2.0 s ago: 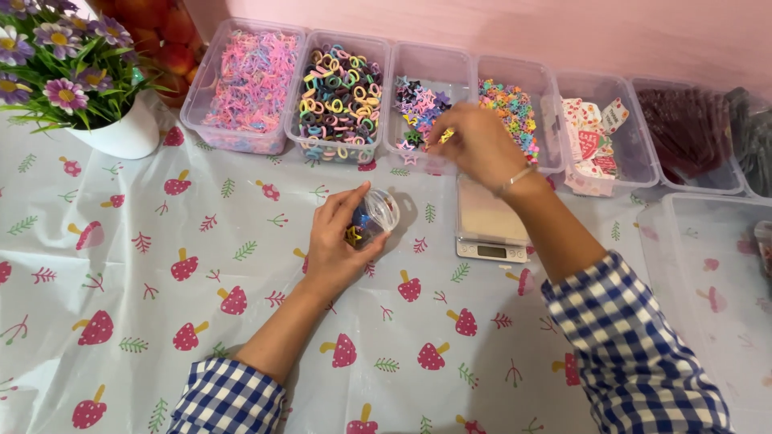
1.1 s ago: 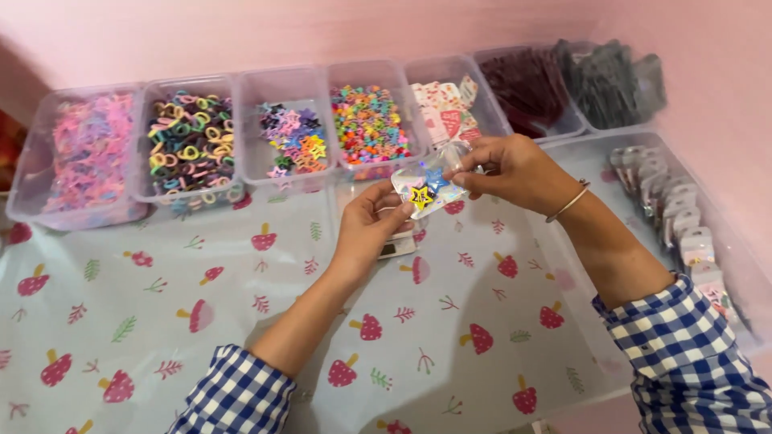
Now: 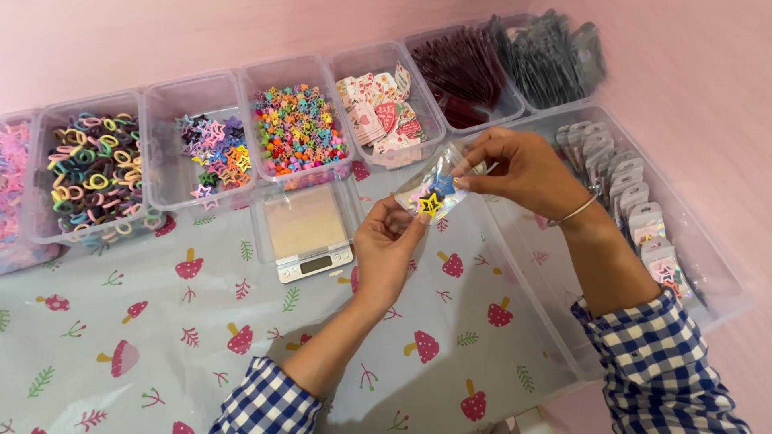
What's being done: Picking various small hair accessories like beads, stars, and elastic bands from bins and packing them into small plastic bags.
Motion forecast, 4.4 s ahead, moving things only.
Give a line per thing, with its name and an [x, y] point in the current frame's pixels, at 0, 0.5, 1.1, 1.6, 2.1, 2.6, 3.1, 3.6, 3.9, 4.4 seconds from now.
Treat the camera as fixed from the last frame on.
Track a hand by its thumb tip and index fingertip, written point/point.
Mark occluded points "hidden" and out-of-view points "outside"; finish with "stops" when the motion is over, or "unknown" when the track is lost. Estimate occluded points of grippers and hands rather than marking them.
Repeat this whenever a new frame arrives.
holographic plastic pouch: [435, 188] [434, 195] [429, 203] [428, 203] [415, 202] [346, 198] [335, 188] [349, 185] [385, 201] [422, 247]
small pink printed card: hidden hidden hidden hidden hidden hidden hidden [383, 107] [404, 179] [427, 237]
yellow star hair clip: [429, 204] [427, 209] [426, 218] [422, 219] hidden hidden hidden hidden hidden hidden
left hand: [422, 218]/[410, 203] [415, 217]/[413, 207] [417, 223]/[413, 216] [424, 227]/[395, 202] [440, 220]/[408, 165] [366, 212]/[332, 168] [352, 209]/[319, 158] [361, 199]/[330, 158] [405, 216]/[370, 173] [446, 257]/[414, 216]
right hand: [458, 186]/[459, 171] [452, 193]/[451, 181] [450, 200]/[449, 188] [449, 202]/[447, 191] [425, 200]/[413, 198] [395, 139]/[394, 129] [372, 135]/[379, 123] [399, 110]/[398, 94] [426, 184]/[433, 171] [439, 237]/[449, 230]

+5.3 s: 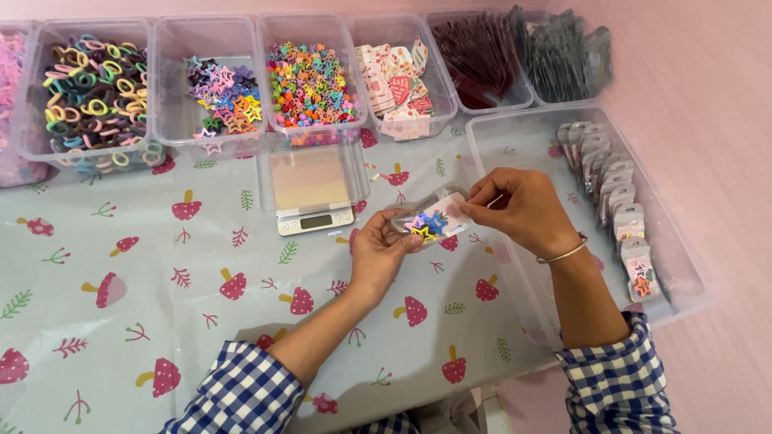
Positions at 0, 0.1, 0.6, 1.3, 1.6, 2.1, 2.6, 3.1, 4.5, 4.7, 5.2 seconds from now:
small pink printed card: [443, 215] [442, 215] [434, 211] [434, 216] [437, 220] [436, 220] [433, 223] [434, 220] [426, 214] [425, 214] [420, 218]
left hand: [422, 239]/[408, 216] [422, 238]/[407, 215] [415, 232]/[399, 209] [417, 232]/[411, 222] [423, 233]/[416, 222] [417, 229]/[413, 220] [419, 230]/[414, 222] [419, 233]/[413, 219] [398, 217]/[407, 208] [409, 225]/[409, 208] [422, 235]/[413, 214]
right hand: [465, 214]/[473, 210] [464, 215]/[469, 211] [462, 209]/[458, 203] [461, 204]/[459, 200] [457, 210]/[460, 202] [461, 216]/[465, 214] [458, 215]/[461, 213] [456, 214]/[459, 211] [453, 196]/[449, 192] [450, 199]/[446, 193] [446, 209]/[448, 180]

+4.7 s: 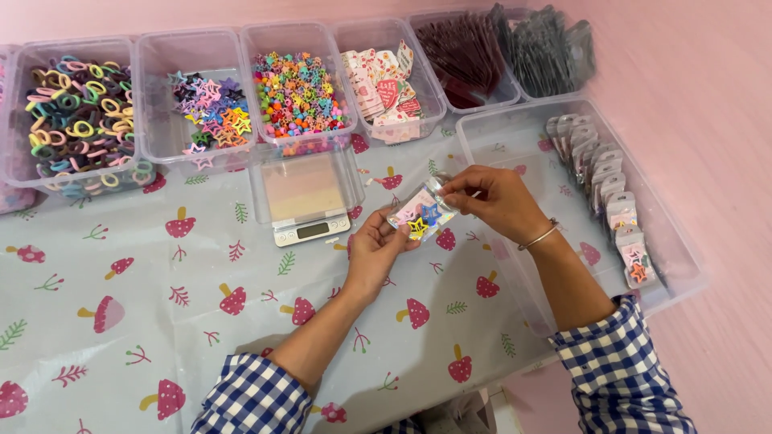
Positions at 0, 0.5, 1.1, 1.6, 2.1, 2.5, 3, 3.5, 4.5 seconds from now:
holographic plastic pouch: [425, 211] [420, 216] [427, 223] [624, 219] [640, 266] [628, 250] [625, 220] [623, 231] [635, 247]
small pink printed card: [421, 215] [417, 219] [423, 226] [617, 226] [639, 270] hidden hidden hidden hidden
yellow star hair clip: [417, 225] [420, 234] [421, 237] [613, 238] [646, 276] hidden hidden hidden hidden
row of filled pouches: [604, 180] [604, 180] [604, 180] [604, 180] [604, 180] [606, 168] [600, 161] [599, 166] [591, 164]
left hand: [406, 227]/[405, 209] [419, 236]/[409, 215] [422, 242]/[410, 221] [415, 236]/[414, 219] [415, 232]/[414, 221] [415, 231]/[414, 220] [414, 231]/[413, 220] [413, 231]/[412, 220] [434, 190]/[435, 180]
right hand: [446, 199]/[441, 193] [442, 209]/[442, 179] [441, 209]/[441, 200] [649, 195]/[648, 196] [645, 237]/[633, 236] [619, 293]/[641, 237] [601, 244]/[636, 208] [602, 265]/[634, 250] [606, 128]/[615, 123]

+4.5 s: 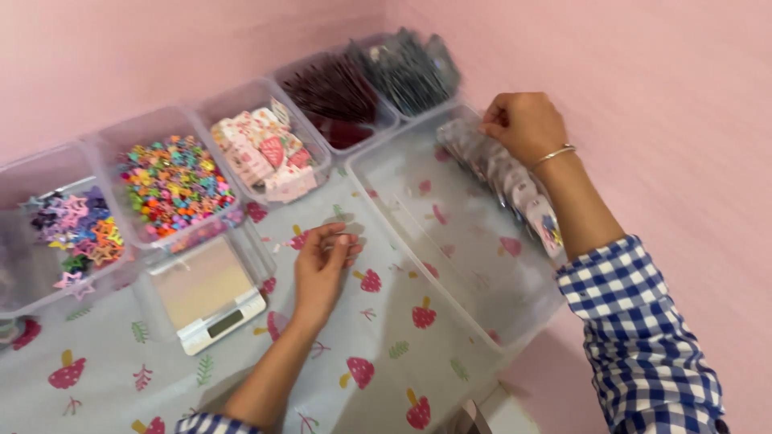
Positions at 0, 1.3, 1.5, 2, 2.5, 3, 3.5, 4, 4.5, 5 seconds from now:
holographic plastic pouch: hidden [417, 74] [400, 79] [311, 214] [261, 285] [253, 309] [193, 324] [41, 352] [27, 347] [33, 347]
left hand: [342, 239]/[343, 228] [350, 222]/[354, 217] [346, 214]/[350, 208] [285, 206]/[266, 167] [234, 283]/[242, 246] [270, 344]/[222, 294] [203, 337]/[157, 308] [70, 356]/[2, 339] [63, 347]/outside [64, 349]/outside
right hand: [484, 131]/[489, 124] [440, 91]/[443, 88] [424, 106]/[427, 101] [344, 213]/[342, 195] [284, 270]/[277, 263] [256, 306]/[260, 296] [191, 314]/[204, 302] [128, 232]/[102, 213] [103, 212]/[95, 193] [103, 180]/[96, 185]

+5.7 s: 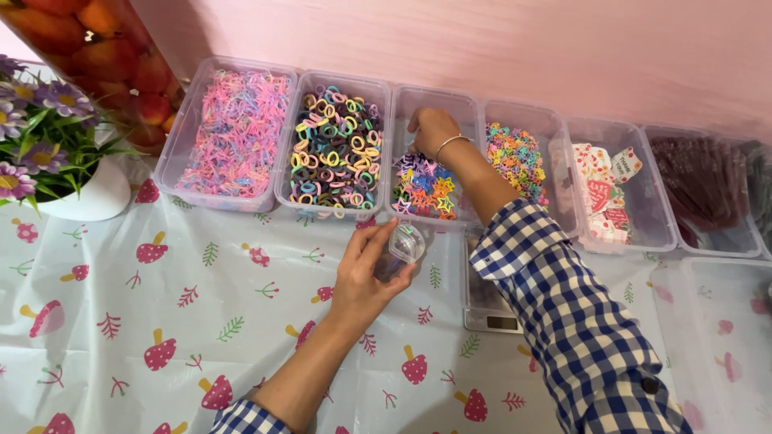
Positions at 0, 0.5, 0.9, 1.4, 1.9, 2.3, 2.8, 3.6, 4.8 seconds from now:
holographic plastic pouch: [402, 248] [401, 246] [400, 246] [393, 241] [393, 241] [392, 240] [393, 244] [394, 237] [388, 238]
black star hair clip: hidden hidden [406, 164] [412, 199] hidden hidden hidden hidden hidden
purple star hair clip: hidden hidden hidden hidden hidden hidden [401, 231] hidden [375, 257]
left hand: [411, 264]/[394, 222] [411, 263]/[391, 220] [410, 262]/[390, 222] [406, 254]/[383, 215] [407, 253]/[381, 214] [405, 252]/[381, 215] [408, 252]/[384, 213] [406, 251]/[380, 214] [399, 252]/[371, 207]
right hand: [412, 150]/[411, 135] [410, 152]/[410, 145] [412, 176]/[412, 162] [417, 199]/[416, 196] [419, 180]/[420, 174] [404, 180]/[403, 174] [413, 231]/[414, 222] [413, 169]/[411, 147] [434, 198]/[428, 179]

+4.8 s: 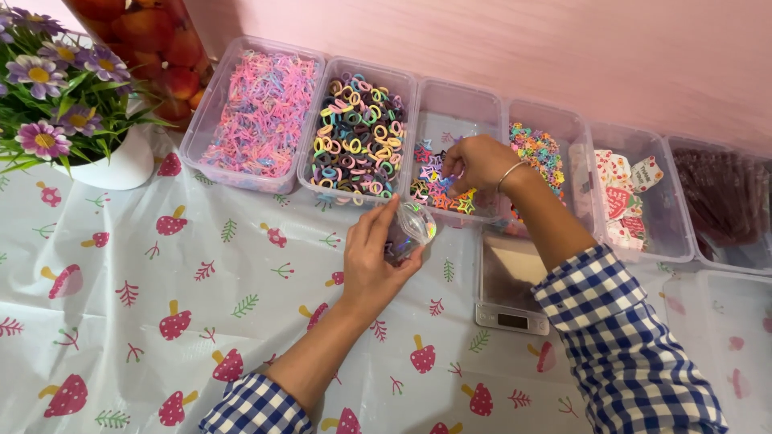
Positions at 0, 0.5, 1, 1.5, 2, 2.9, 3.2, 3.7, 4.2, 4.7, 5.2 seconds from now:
holographic plastic pouch: [410, 231] [413, 231] [418, 232] [413, 243] [413, 229] [412, 227] [414, 228] [414, 231] [413, 233] [412, 234] [448, 256]
blue star hair clip: [448, 183] [449, 182] [435, 219] [421, 236] [394, 245] [392, 243] [394, 246] [396, 248] [397, 251] [399, 246] [428, 265]
pink star hair clip: hidden hidden hidden hidden hidden hidden [451, 174] [457, 175] [424, 216] [411, 238] [450, 260]
left hand: [420, 246]/[396, 199] [429, 249]/[399, 199] [431, 251]/[410, 205] [433, 257]/[414, 207] [423, 244]/[403, 203] [422, 244]/[402, 202] [425, 245]/[403, 198] [423, 245]/[408, 207] [426, 247]/[405, 205] [433, 252]/[406, 202] [411, 269]/[412, 239]
right hand: [454, 196]/[448, 177] [454, 175]/[450, 170] [440, 212]/[454, 220] [421, 221]/[434, 229] [467, 149]/[466, 146] [440, 164]/[437, 152] [452, 180]/[443, 167] [468, 179]/[461, 168] [427, 225]/[426, 194] [427, 220]/[420, 210] [482, 246]/[474, 231]

